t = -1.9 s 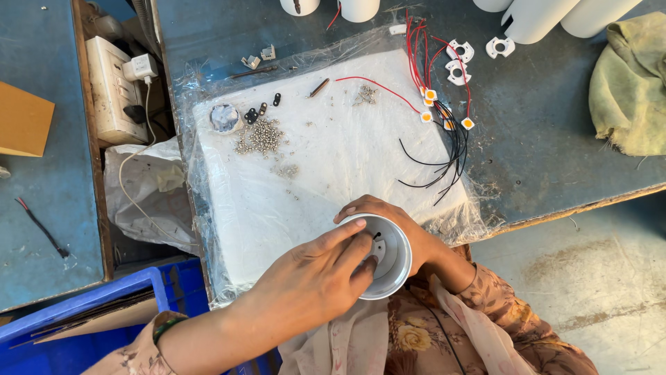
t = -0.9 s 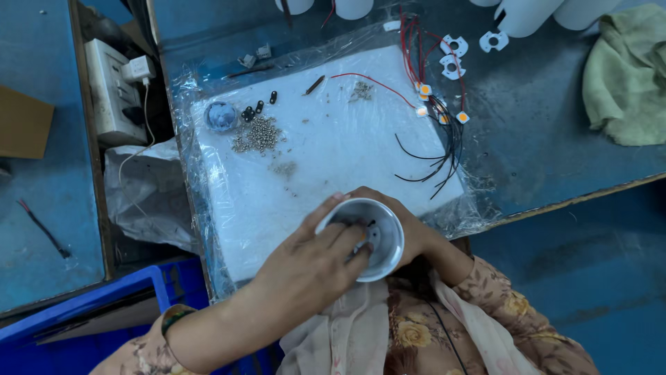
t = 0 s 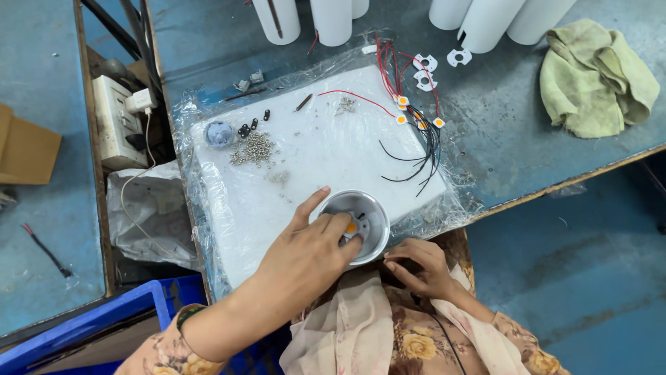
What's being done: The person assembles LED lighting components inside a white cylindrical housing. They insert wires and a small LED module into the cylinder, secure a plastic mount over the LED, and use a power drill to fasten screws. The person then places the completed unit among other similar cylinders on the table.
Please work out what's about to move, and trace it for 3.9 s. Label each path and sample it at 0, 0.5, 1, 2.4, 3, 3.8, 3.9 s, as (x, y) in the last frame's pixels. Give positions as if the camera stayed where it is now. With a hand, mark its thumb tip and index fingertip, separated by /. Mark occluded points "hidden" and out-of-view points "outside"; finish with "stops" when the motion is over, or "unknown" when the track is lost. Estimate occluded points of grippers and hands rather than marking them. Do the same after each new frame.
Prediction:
left hand: (335, 254)/(348, 244) (335, 253)/(344, 241) (335, 259)/(349, 233) (339, 256)/(344, 246) (338, 255)/(341, 244) (337, 263)/(341, 255) (338, 263)/(341, 256)
right hand: (391, 261)/(391, 255) (359, 250)/(364, 201) (377, 225)/(367, 194) (285, 149)/(278, 145) (294, 149)/(291, 145) (372, 230)/(370, 225) (370, 226)/(366, 222)

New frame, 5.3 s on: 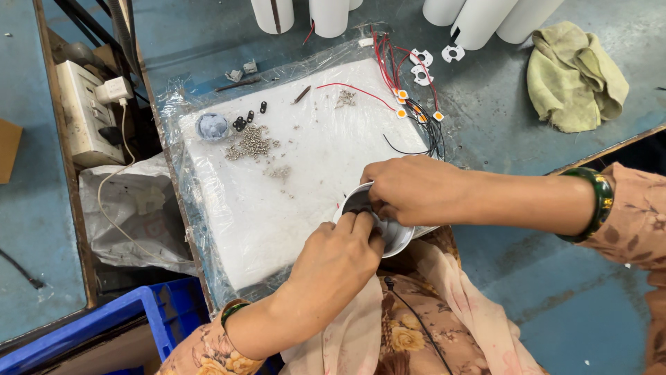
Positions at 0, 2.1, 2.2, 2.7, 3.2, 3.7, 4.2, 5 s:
green electric screwdriver: (275, 15) hidden (510, 18) (548, 83) (537, 94) (539, 95) (534, 101) (537, 112)
left hand: (355, 254)/(358, 250) (351, 242)/(357, 237) (352, 242)/(358, 237) stops

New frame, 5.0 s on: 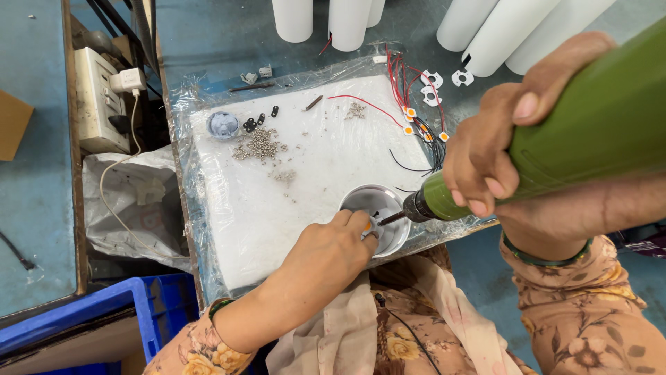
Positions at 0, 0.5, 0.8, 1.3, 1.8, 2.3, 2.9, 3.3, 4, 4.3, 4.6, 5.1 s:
green electric screwdriver: (552, 141) (543, 132) (539, 126) (571, 98) (559, 58) (517, 66) (525, 84) (525, 86) (540, 86) (608, 104) (582, 163) (535, 144)
left hand: (355, 255)/(359, 250) (358, 256)/(361, 250) (353, 258)/(361, 247) (355, 254)/(364, 247) (360, 279)/(370, 231) (275, 192)/(270, 190) (315, 214)/(316, 208) (352, 234)/(354, 237) (371, 282)/(371, 245) (372, 283)/(361, 220) (380, 277)/(369, 214) (376, 270)/(365, 221)
right hand: outside/(538, 113) outside/(504, 147) outside/(497, 138) outside/(525, 129) (653, 63)/(548, 80) (606, 74)/(483, 84) (602, 93)/(489, 98) (591, 101)/(479, 100) (613, 101)/(494, 100) outside/(647, 46) outside/(603, 116) outside/(533, 105)

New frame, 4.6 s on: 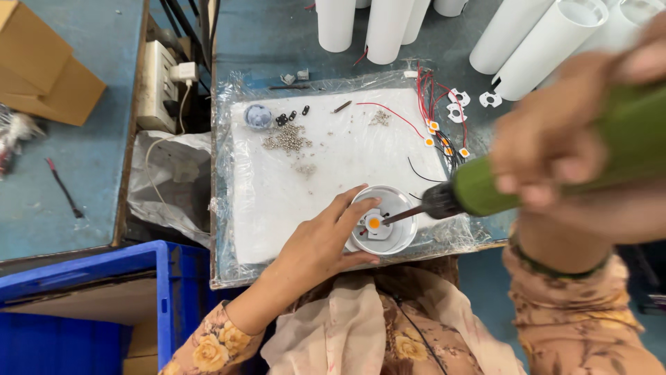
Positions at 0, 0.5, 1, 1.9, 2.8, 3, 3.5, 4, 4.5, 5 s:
green electric screwdriver: (562, 156) (520, 136) (523, 132) (529, 121) (532, 121) (528, 120) (532, 123) (532, 123) (582, 134) (583, 151)
left hand: (376, 264)/(374, 202) (374, 257)/(370, 208) (374, 257)/(368, 207) (369, 256)/(357, 208) (364, 257)/(348, 228) (363, 258)/(348, 228) (363, 256)/(348, 224) (365, 259)/(355, 203) (369, 230)/(360, 219) (366, 228)/(359, 224)
right hand: outside/(583, 114) (657, 161)/(522, 101) outside/(516, 119) outside/(501, 126) outside/(507, 125) outside/(502, 126) outside/(513, 120) outside/(519, 121) outside/(634, 73) outside/(638, 147)

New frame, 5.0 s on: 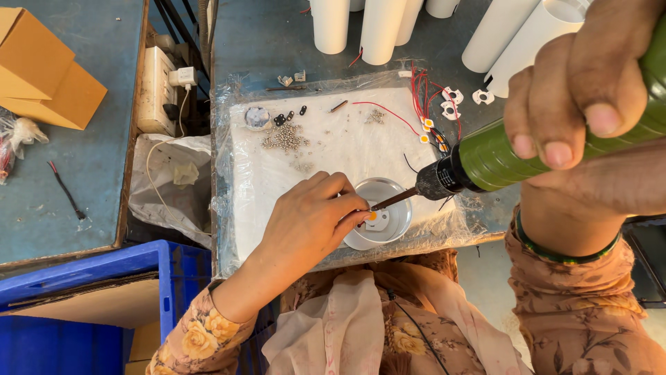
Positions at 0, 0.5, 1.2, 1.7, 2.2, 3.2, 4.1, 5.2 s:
white cylindrical lamp housing: (378, 213) (378, 213) (378, 213) (378, 213) (378, 213) (377, 212) (377, 217) (365, 199)
green electric screwdriver: (562, 130) (569, 130) (538, 111) (526, 106) (507, 85) (435, 55) (470, 66) outside
left hand: (364, 217)/(356, 214) (366, 218)/(359, 213) (357, 216)/(354, 215) (356, 218)/(345, 216) (355, 257)/(352, 183) (382, 247)/(360, 179) (383, 254)/(367, 184) (372, 239)/(349, 174)
right hand: (655, 102)/(611, 123) (665, 94)/(628, 112) outside/(521, 107) (662, 127)/(484, 125) (608, 110)/(439, 122) (447, 47)/(353, 91) (493, 8)/(486, 15) (420, 218)/(418, 200)

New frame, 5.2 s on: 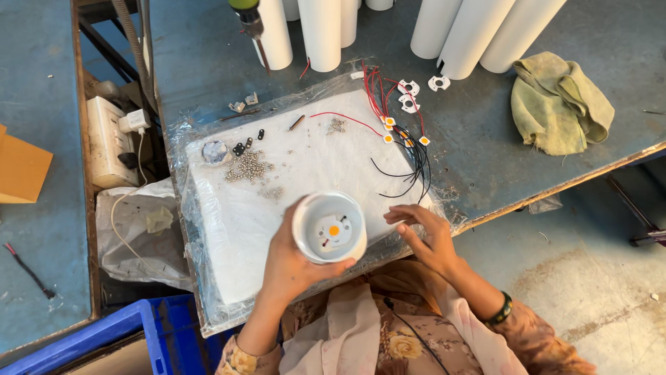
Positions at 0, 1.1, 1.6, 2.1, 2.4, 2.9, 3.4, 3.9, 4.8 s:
white cylindrical lamp housing: (330, 228) (441, 210) outside outside outside hidden hidden hidden hidden
left hand: (349, 262)/(313, 200) (437, 267)/(413, 198) (350, 246)/(322, 214) (351, 231)/(325, 209) (347, 235)/(328, 211) (338, 230)/(335, 226) (332, 226)/(332, 219) (340, 223)/(333, 213) (343, 224)/(334, 214)
right hand: (396, 226)/(391, 206) (392, 215)/(417, 165) (384, 28)/(419, 2) (358, 9)/outside (373, 63)/(387, 41) (402, 285)/(407, 282) (383, 289)/(387, 273) (365, 260)/(367, 243) (376, 245)/(379, 231)

